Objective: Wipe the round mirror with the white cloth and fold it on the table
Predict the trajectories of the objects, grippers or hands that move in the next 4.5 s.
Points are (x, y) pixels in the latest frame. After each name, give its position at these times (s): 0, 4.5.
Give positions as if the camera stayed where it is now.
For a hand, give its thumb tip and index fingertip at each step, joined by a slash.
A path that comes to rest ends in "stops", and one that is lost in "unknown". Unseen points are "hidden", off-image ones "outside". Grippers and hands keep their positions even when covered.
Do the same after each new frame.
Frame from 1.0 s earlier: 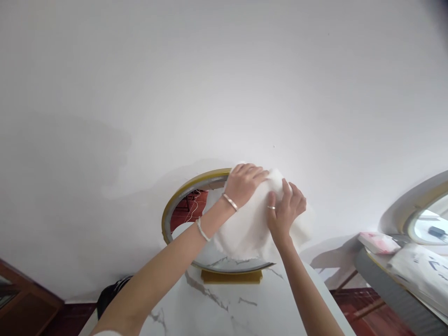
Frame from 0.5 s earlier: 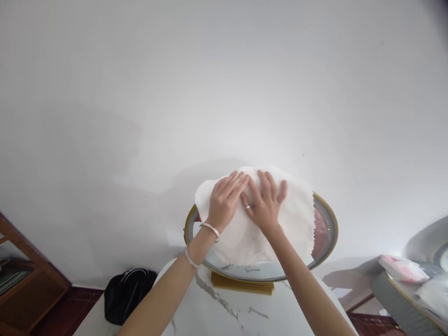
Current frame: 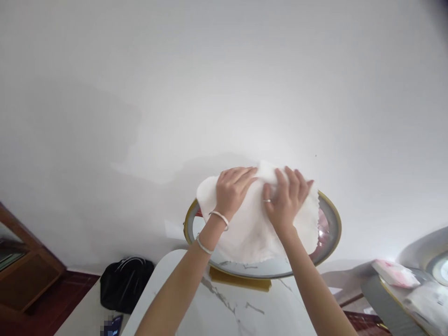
white cloth: (256, 213) (269, 270)
left hand: (256, 179)/(258, 171) (248, 272)/(250, 255)

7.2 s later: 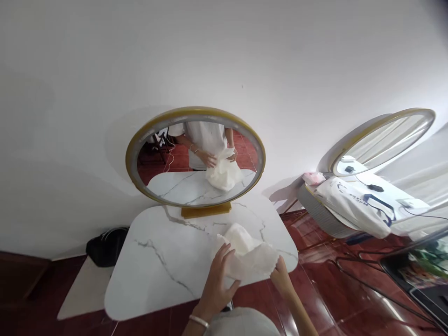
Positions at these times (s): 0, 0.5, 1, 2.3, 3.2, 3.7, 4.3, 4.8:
white cloth: (246, 254) (232, 258) (235, 261) (260, 243) (266, 254) (278, 245) (283, 236) (279, 227)
left hand: (235, 273)/(236, 252) (229, 249)/(232, 247) (243, 270)/(243, 261) (259, 262)/(269, 248) (240, 270)/(234, 281) (263, 265)/(260, 241) (239, 243)/(236, 242) (237, 228)/(231, 229)
right hand: (264, 260)/(256, 250) (249, 249)/(248, 249) (258, 256)/(257, 257) (278, 241)/(275, 244) (301, 232)/(300, 234) (302, 222)/(301, 220) (325, 218)/(328, 213) (320, 202)/(326, 196)

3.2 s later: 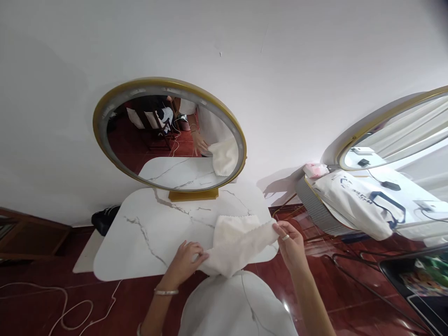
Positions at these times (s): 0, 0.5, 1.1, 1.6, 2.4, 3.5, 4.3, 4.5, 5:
white cloth: (237, 243) (252, 236) (254, 227) (248, 218) (250, 226) (242, 229) (237, 216) (241, 229) (237, 210)
left hand: (210, 254)/(204, 263) (237, 252)/(239, 230) (209, 229)/(207, 228) (202, 215)/(198, 216) (184, 233)/(194, 240) (217, 209)/(217, 201) (227, 195)/(225, 193) (227, 211)/(228, 201) (231, 194)/(234, 188)
right hand: (274, 225)/(275, 227) (275, 215)/(277, 213) (304, 213)/(310, 208) (299, 195)/(309, 189) (317, 220)/(325, 214) (255, 190)/(259, 186) (239, 193)/(240, 186) (239, 211)/(240, 200) (240, 192)/(240, 186)

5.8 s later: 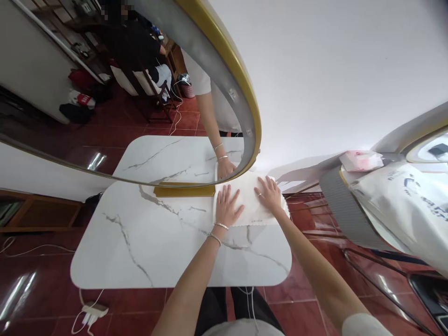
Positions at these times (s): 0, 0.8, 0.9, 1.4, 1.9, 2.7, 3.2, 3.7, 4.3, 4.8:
white cloth: (249, 199) (245, 235) (246, 230) (244, 231) (201, 235) (174, 237) (186, 234) (171, 236) (138, 235) (136, 236)
left hand: (242, 206)/(239, 191) (235, 257)/(235, 238) (237, 250)/(236, 231) (225, 211)/(220, 197) (183, 217)/(180, 203) (195, 209)/(198, 195) (219, 211)/(221, 196) (202, 209)/(202, 194) (171, 210)/(172, 195) (134, 212)/(134, 199)
right hand: (257, 189)/(260, 179) (257, 255)/(263, 237) (259, 247)/(264, 230) (250, 235)/(257, 218) (206, 257)/(207, 233) (180, 257)/(184, 234) (187, 261)/(195, 238) (173, 262)/(179, 238) (139, 260)/(146, 239) (150, 212)/(155, 197)

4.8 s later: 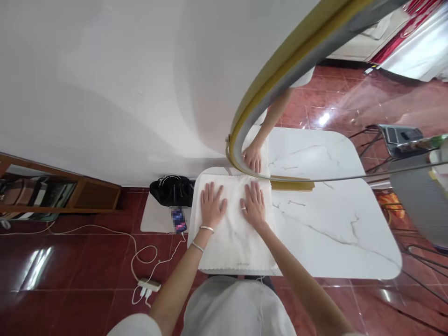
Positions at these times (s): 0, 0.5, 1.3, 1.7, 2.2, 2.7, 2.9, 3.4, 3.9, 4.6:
white cloth: (235, 222) (232, 198) (231, 207) (229, 200) (225, 197) (227, 226) (248, 231) (235, 218) (228, 221) (272, 230)
left hand: (224, 198)/(222, 185) (225, 177)/(222, 165) (225, 198)/(222, 184) (222, 188)/(219, 179) (218, 206)/(211, 191) (213, 246)/(206, 229) (231, 247)/(228, 229) (221, 228)/(217, 212) (215, 233)/(211, 220) (246, 201)/(250, 198)
right hand: (243, 199)/(246, 184) (237, 177)/(240, 166) (243, 190)/(235, 180) (241, 181)/(234, 171) (229, 179)/(228, 167) (223, 254)/(223, 229) (242, 261)/(244, 239) (233, 238)/(233, 218) (227, 247)/(225, 224) (275, 250)/(272, 236)

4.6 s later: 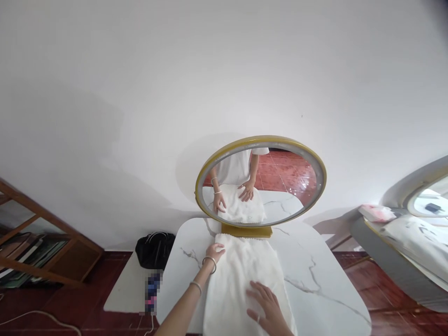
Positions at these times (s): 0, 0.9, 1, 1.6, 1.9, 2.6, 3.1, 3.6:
white cloth: (245, 285) (227, 194) (237, 181) (253, 177) (262, 178) (250, 175) (250, 173) (231, 190)
left hand: (221, 251)/(225, 248) (225, 140)/(231, 135) (222, 137)/(226, 135) (252, 147)/(249, 137) (280, 142)/(276, 137) (206, 166)/(210, 175) (207, 157)/(206, 172) (198, 175)/(204, 179)
right hand: (248, 311)/(246, 294) (262, 204)/(246, 197) (277, 180)/(253, 173) (249, 180)/(266, 166) (262, 177)/(285, 167) (227, 171)/(226, 156) (223, 156)/(222, 147) (236, 185)/(234, 186)

